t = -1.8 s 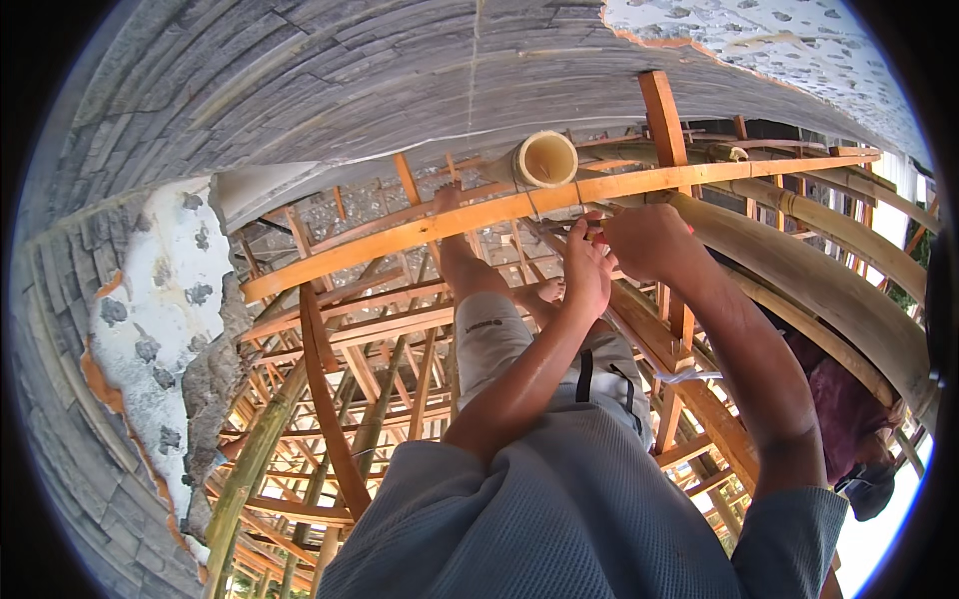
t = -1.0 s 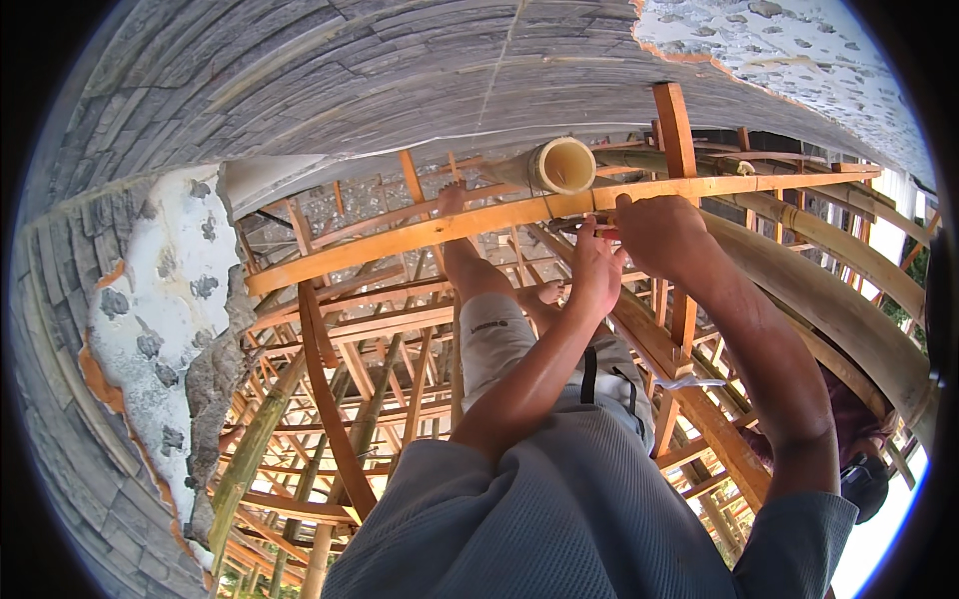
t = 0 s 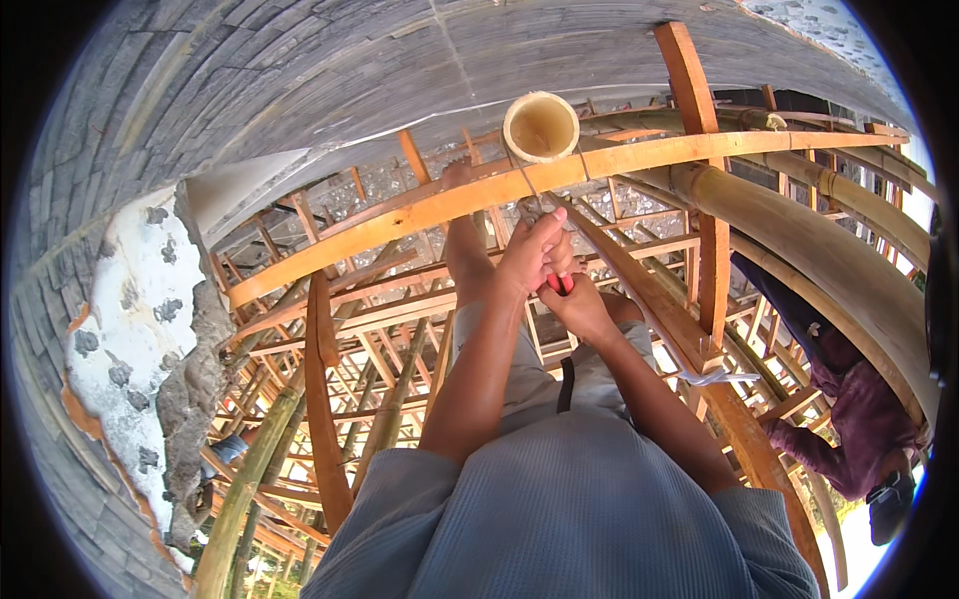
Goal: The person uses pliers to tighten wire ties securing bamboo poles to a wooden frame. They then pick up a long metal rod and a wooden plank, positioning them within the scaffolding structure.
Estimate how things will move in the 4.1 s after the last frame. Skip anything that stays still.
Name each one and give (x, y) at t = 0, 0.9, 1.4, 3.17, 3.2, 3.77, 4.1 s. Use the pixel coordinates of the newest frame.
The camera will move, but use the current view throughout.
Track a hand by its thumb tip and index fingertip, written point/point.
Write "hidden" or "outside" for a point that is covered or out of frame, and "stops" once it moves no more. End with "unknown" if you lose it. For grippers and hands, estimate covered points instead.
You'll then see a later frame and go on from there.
red-handled pliers: (553, 270) (559, 271) (591, 265) (603, 260) (601, 257) (527, 280) (562, 243)
left hand: (558, 207)/(540, 246) (545, 226)/(551, 257) (571, 225)/(585, 232) (565, 203)/(583, 223) (563, 200)/(578, 225) (518, 232)/(532, 251) (491, 228)/(492, 232)
right hand: (541, 292)/(548, 298) (561, 294)/(569, 291) (614, 302)/(628, 242) (595, 284)/(623, 285) (588, 283)/(615, 292) (519, 305)/(525, 317) (560, 265)/(558, 273)

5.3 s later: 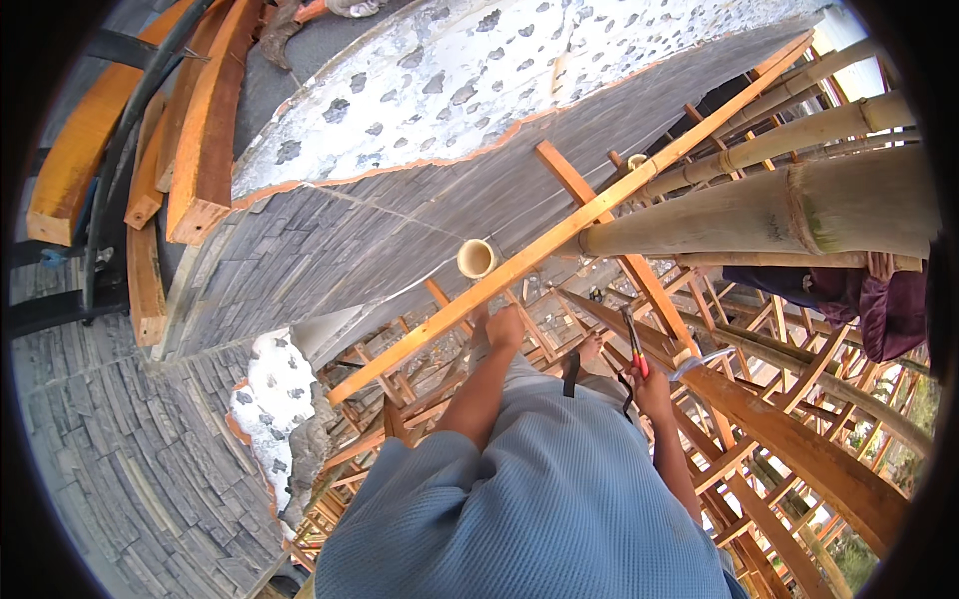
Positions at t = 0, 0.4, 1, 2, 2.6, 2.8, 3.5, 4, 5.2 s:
red-handled pliers: (637, 353) (651, 372) (669, 253) (685, 207) (681, 197) (671, 210) (686, 193) (677, 204) (661, 229)
left hand: (518, 311)/(514, 309) (542, 271)/(528, 281) (562, 219)/(560, 209) (567, 226)/(556, 211) (572, 229)/(559, 216) (573, 228)/(560, 216) (574, 229)/(559, 220) (578, 231)/(561, 224) (575, 229)/(559, 231)
right hand: (634, 368)/(634, 367) (643, 384)/(644, 373) (657, 266)/(652, 256) (671, 219)/(671, 210) (672, 203)/(673, 196) (676, 225)/(676, 220) (679, 204)/(679, 194) (669, 208)/(674, 208) (670, 240)/(669, 241)

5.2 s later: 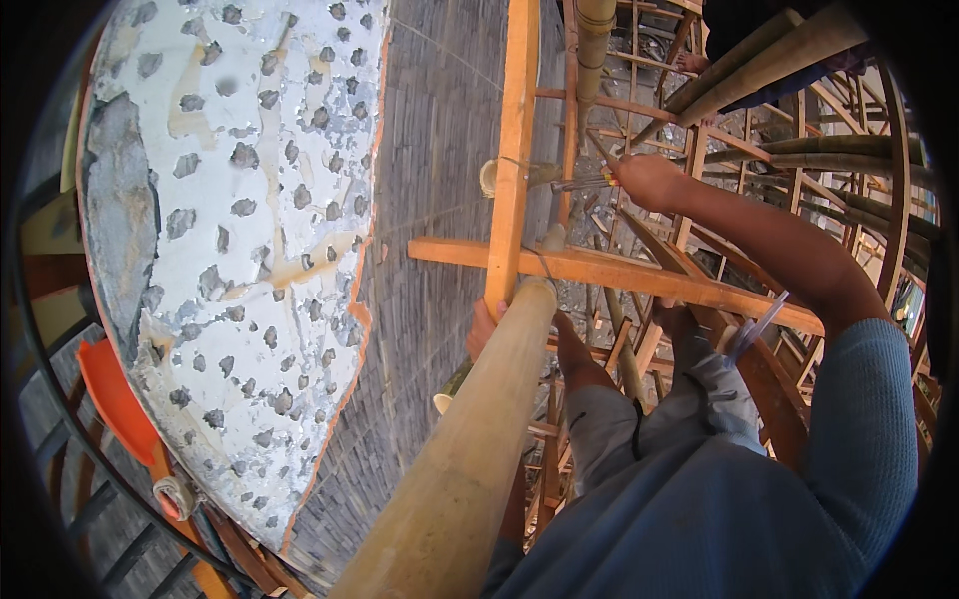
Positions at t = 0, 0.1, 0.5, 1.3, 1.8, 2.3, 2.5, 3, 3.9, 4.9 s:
red-handled pliers: (607, 180) (617, 185) (599, 179) (686, 224) (644, 207) (600, 161) (591, 145) (578, 134) (591, 150) (599, 181)
left hand: (506, 303)/(500, 308) (505, 302)/(499, 308) (505, 302)/(496, 309) (627, 233)/(610, 205) (608, 187)/(623, 175) (526, 194)/(537, 180) (525, 189)/(535, 186) (533, 185)/(542, 184) (533, 185)/(544, 177) (535, 163)/(560, 196)
right hand: (626, 183)/(628, 182) (635, 193)/(636, 194) (623, 186)/(597, 160) (699, 249)/(653, 256) (659, 225)/(636, 227) (632, 182)/(620, 167) (626, 166)/(619, 157) (609, 154)/(599, 146) (609, 152)/(584, 137) (580, 197)/(615, 189)

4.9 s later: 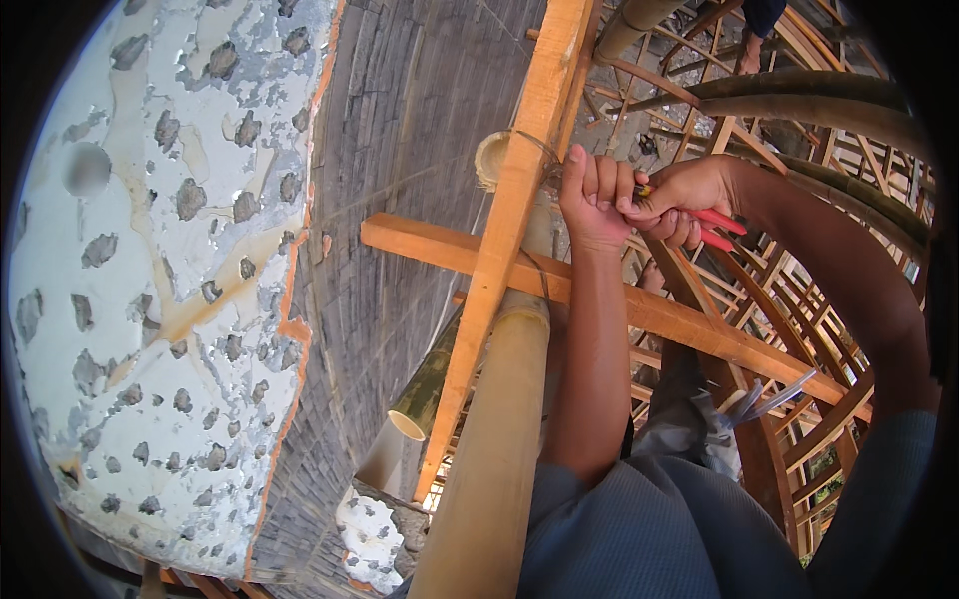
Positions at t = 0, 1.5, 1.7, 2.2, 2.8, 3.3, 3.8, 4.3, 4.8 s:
red-handled pliers: (647, 196) (625, 222) (629, 221) (622, 224) (622, 218) (621, 224) (625, 227) (626, 216) (631, 214)
left hand: (560, 147)/(585, 201) (573, 152)/(606, 167) (564, 154)/(588, 203) (591, 155)/(602, 191) (566, 153)/(592, 185) (557, 152)/(578, 202) (579, 155)/(598, 174) (576, 161)/(597, 185) (585, 148)/(603, 193)
right hand: (616, 211)/(664, 211) (648, 268)/(653, 256) (642, 269)/(646, 267) (626, 281)/(647, 280) (642, 249)/(655, 245) (629, 259)/(645, 250) (641, 253)/(666, 268) (644, 246)/(656, 224) (647, 241)/(662, 227)

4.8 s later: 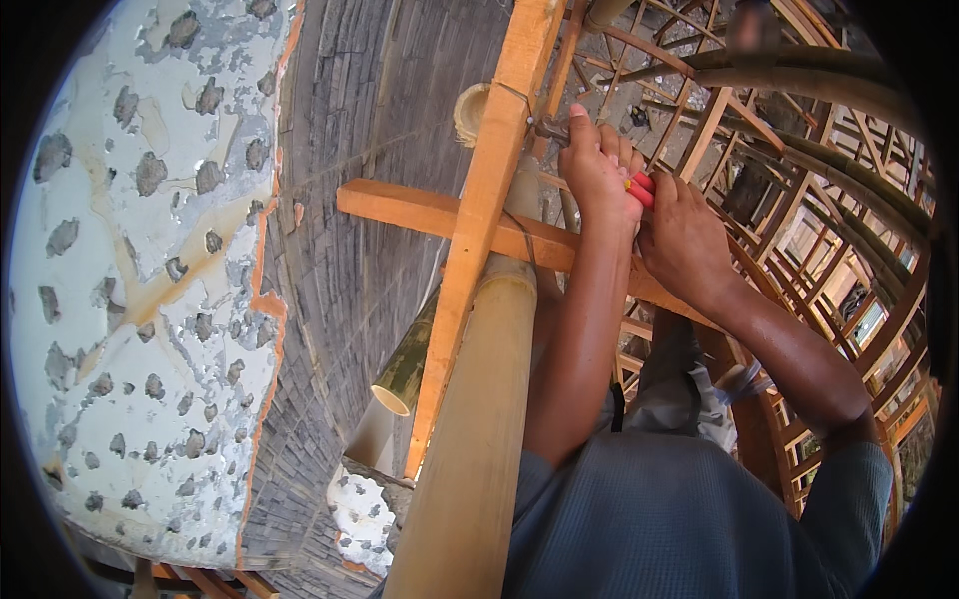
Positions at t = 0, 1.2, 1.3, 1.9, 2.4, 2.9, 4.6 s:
red-handled pliers: (623, 175) (612, 205) (617, 192) (629, 188) (637, 189) (642, 187) (614, 169)
left hand: (573, 104)/(593, 152) (559, 132)/(573, 167) (578, 124)/(597, 145) (571, 127)/(606, 148) (611, 116)/(626, 152) (570, 156)/(578, 136) (567, 105)/(593, 135)
right hand: (640, 205)/(656, 190) (628, 234)/(637, 263) (634, 238)/(647, 259) (653, 246)/(656, 242) (650, 231)/(664, 227) (671, 224)/(654, 219) (631, 198)/(640, 155)

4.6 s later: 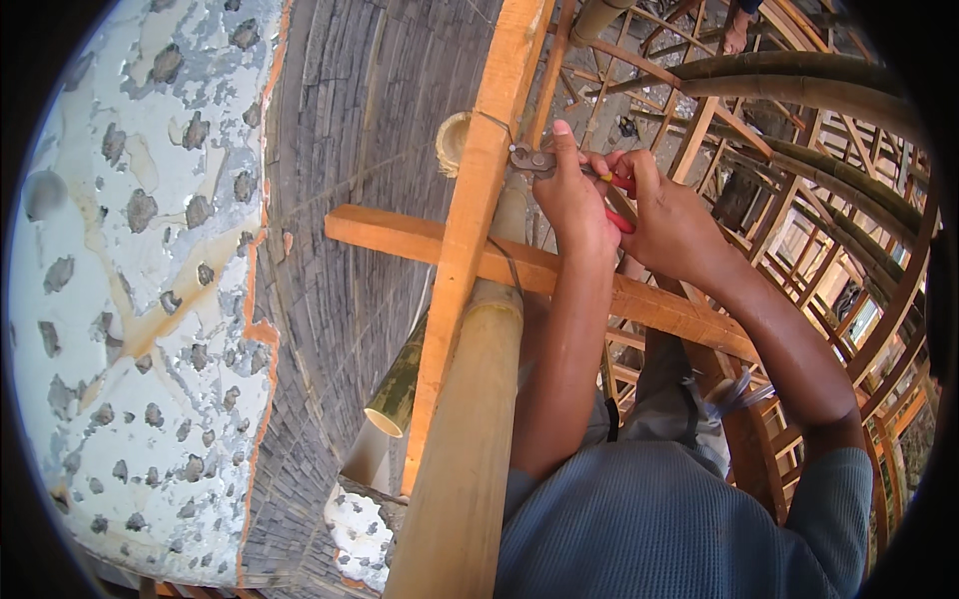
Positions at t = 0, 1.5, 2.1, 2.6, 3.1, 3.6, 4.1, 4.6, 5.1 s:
red-handled pliers: (596, 186) (602, 206) (614, 184) (617, 191) (643, 187) (623, 136) (608, 132) (601, 120) (611, 158)
left hand: (548, 123)/(575, 152) (579, 141)/(585, 166) (599, 156)/(609, 168) (561, 164)/(611, 172) (592, 165)/(629, 175) (551, 205)/(524, 158) (524, 208)/(517, 160) (565, 185)/(567, 166) (496, 121)/(563, 160)
right hand: (614, 213)/(623, 170) (627, 251)/(642, 225) (644, 212)/(656, 195) (666, 252)/(627, 230) (716, 251)/(642, 211) (723, 166)/(646, 124) (700, 156)/(635, 129) (672, 128)/(644, 75) (668, 205)/(690, 181)

